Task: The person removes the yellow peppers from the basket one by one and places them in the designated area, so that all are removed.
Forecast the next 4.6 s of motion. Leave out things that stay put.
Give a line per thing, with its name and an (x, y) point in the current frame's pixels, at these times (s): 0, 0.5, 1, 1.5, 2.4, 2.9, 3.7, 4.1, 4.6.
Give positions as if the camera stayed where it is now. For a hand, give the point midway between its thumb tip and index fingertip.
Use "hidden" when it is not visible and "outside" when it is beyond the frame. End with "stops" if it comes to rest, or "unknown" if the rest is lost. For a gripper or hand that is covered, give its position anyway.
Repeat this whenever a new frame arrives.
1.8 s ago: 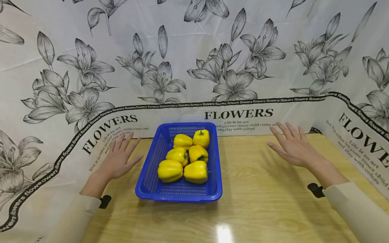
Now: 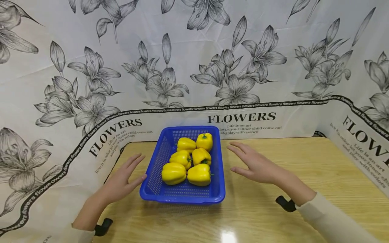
left hand: (152, 164) (155, 170) (159, 173) (160, 174) (162, 175) stops
right hand: (235, 156) (222, 162) (213, 167) (200, 171) (175, 176) (171, 175) (174, 178) stops

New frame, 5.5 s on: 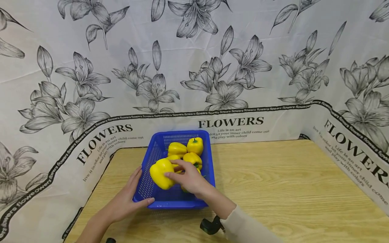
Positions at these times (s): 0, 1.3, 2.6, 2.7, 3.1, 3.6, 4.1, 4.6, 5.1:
yellow bell pepper: (162, 173) (197, 149) (218, 140) (219, 140) (223, 142) (223, 148) stops
right hand: (173, 167) (207, 144) (227, 135) (228, 136) (232, 138) (232, 142) (233, 145) (233, 146) (235, 148)

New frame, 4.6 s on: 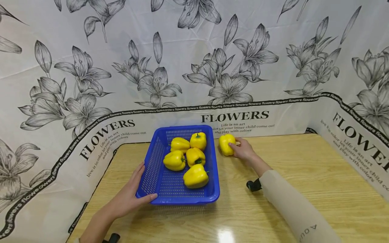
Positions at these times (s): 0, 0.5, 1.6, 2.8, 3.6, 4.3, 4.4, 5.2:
right hand: (237, 141) (239, 143) (237, 141) (206, 135) (201, 137) (199, 140) (199, 140) (199, 135)

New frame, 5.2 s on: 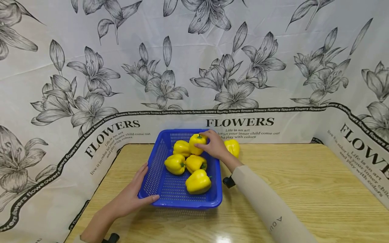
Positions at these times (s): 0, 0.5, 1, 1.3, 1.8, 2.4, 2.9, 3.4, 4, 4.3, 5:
yellow bell pepper: (198, 144) (198, 144) (205, 138) (209, 138) (218, 139) (235, 138) (245, 140) (253, 142) (251, 148) stops
right hand: (203, 139) (206, 136) (215, 130) (218, 131) (227, 131) (243, 128) (252, 130) (259, 134) (257, 138) stops

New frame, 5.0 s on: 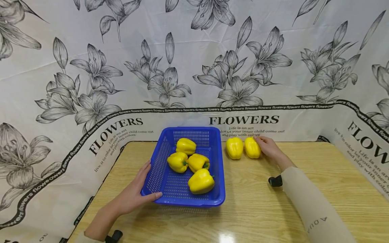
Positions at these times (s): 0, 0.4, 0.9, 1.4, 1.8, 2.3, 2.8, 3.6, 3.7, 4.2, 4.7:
yellow bell pepper: (201, 182) (201, 182) (201, 182) (201, 182) (201, 182) (201, 182) (201, 182) (201, 182) (201, 182) (200, 181) (192, 183)
right hand: (260, 137) (262, 137) (268, 137) (268, 137) (262, 138) (249, 143) (232, 149) (214, 159) (212, 162) (207, 174) (198, 180)

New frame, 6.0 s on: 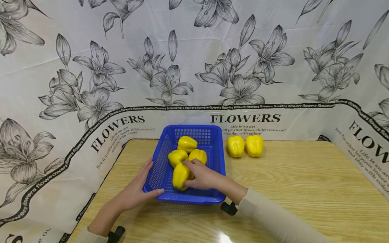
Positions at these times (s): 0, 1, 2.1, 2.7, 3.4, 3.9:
yellow bell pepper: (182, 176) (178, 175) (196, 163) (210, 156) (221, 152) (227, 153)
right hand: (189, 172) (185, 168) (203, 155) (217, 149) (229, 145) (235, 146)

